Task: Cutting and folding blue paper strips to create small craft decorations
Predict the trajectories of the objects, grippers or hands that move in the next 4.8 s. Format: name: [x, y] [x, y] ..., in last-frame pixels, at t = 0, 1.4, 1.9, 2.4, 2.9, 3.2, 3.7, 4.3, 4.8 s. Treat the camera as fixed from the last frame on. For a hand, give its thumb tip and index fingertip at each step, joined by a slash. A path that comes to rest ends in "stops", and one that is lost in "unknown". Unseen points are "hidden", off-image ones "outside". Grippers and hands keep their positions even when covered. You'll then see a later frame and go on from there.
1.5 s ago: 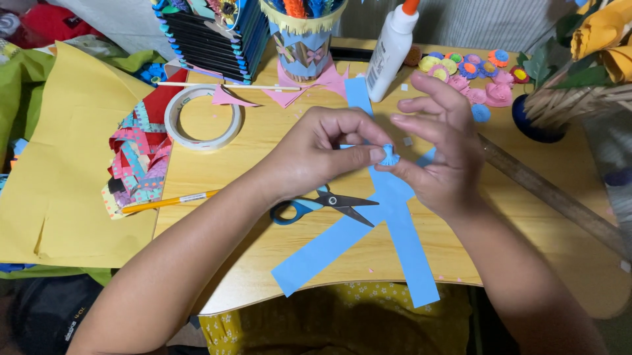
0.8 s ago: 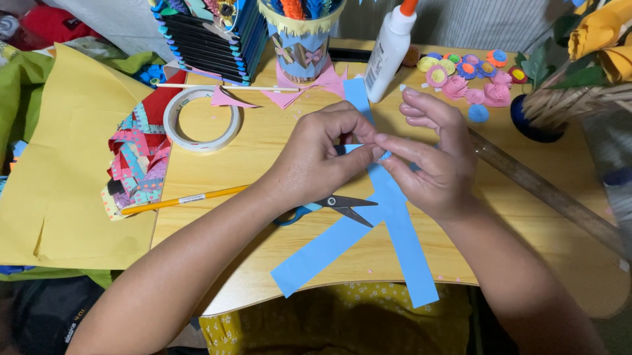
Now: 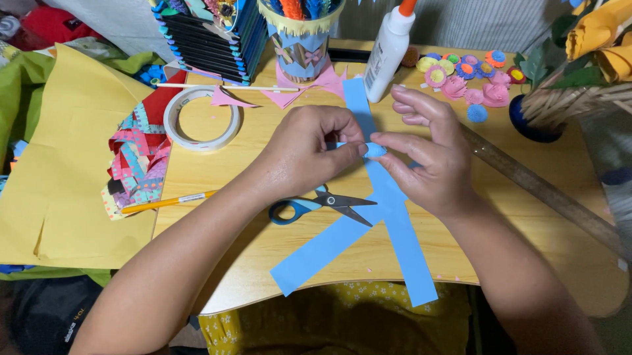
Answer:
rolled fringed blue paper strip: [373, 151] [384, 156] [384, 154] [379, 151] [378, 154] [385, 158] [384, 152] stops
left hand: [355, 149]/[360, 153] [376, 150]/[379, 148] [379, 150]/[374, 148] [371, 146]/[366, 151] [364, 149]/[362, 153] [380, 152]/[373, 154] [380, 149]/[379, 149] [374, 135]/[373, 143] [369, 147]/[366, 152]
right hand: [374, 149]/[373, 140] [374, 161]/[387, 131] [381, 145]/[376, 138] [377, 147]/[374, 137] [372, 156]/[372, 143] [376, 164]/[383, 145] [374, 159]/[386, 131] [381, 146]/[379, 135] [377, 150]/[377, 138]

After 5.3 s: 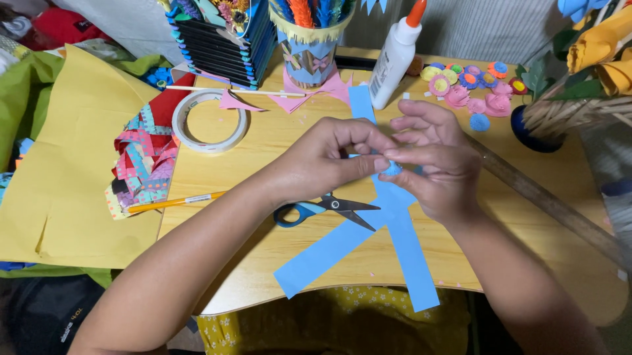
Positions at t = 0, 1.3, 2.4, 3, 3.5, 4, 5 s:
rolled fringed blue paper strip: [391, 169] [382, 156] [389, 177] [390, 164] [394, 161] [386, 156] [389, 165]
left hand: [389, 164]/[399, 157] [378, 159]/[374, 148] [383, 175]/[404, 158] [386, 161]/[391, 152] [387, 157]/[393, 159] [378, 148]/[373, 150] [382, 160]/[390, 151]
right hand: [382, 172]/[392, 158] [388, 150]/[382, 143] [381, 182]/[387, 166] [382, 163]/[387, 145] [387, 158]/[391, 147] [382, 157]/[386, 140] [389, 161]/[390, 147]

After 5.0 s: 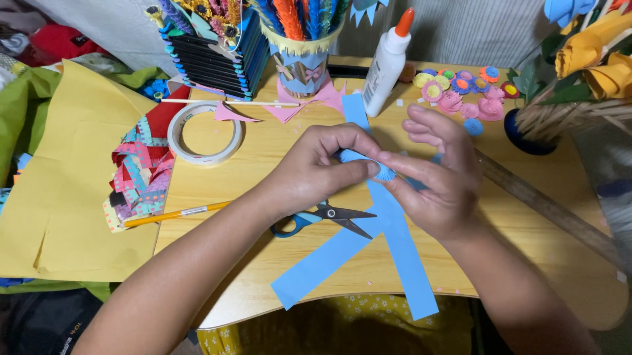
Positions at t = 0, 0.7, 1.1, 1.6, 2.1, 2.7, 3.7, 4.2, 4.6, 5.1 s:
rolled fringed blue paper strip: [383, 173] [386, 178] [391, 178] [366, 138] [384, 165] [381, 165] [376, 174] [387, 173] [384, 172] [383, 168]
left hand: [376, 168]/[383, 160] [379, 168]/[375, 171] [383, 175]/[395, 168] [360, 137]/[362, 129] [379, 168]/[381, 151] [371, 162]/[368, 159] [365, 168]/[361, 169] [380, 170]/[390, 165] [381, 167]/[378, 163] [379, 166]/[374, 160]
right hand: [383, 169]/[383, 155] [376, 181]/[386, 166] [376, 189]/[387, 165] [368, 167]/[385, 135] [387, 155]/[382, 148] [386, 155]/[376, 148] [373, 167]/[372, 158] [379, 182]/[388, 128] [381, 164]/[377, 150] [383, 161]/[377, 151]

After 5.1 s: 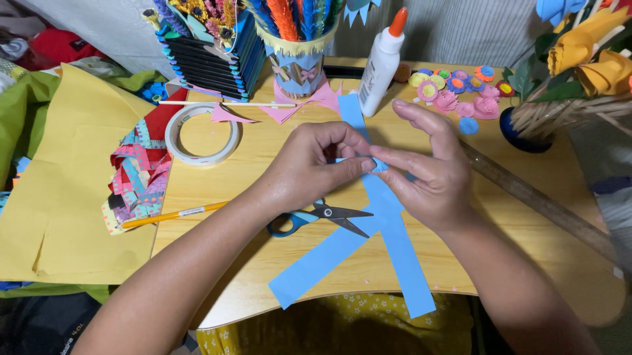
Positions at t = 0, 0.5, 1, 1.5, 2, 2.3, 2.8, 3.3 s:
left hand: [374, 164]/[369, 158] [371, 162]/[364, 169] [376, 170]/[384, 163] [377, 164]/[373, 160] [366, 159]/[361, 161] [367, 160]/[360, 164] [375, 157]/[381, 154] [374, 156]/[363, 160]
right hand: [378, 160]/[372, 150] [370, 172]/[372, 156] [371, 179]/[377, 157] [376, 163]/[372, 150] [379, 158]/[371, 148] [371, 169]/[371, 154] [372, 169]/[388, 122] [374, 159]/[369, 144]

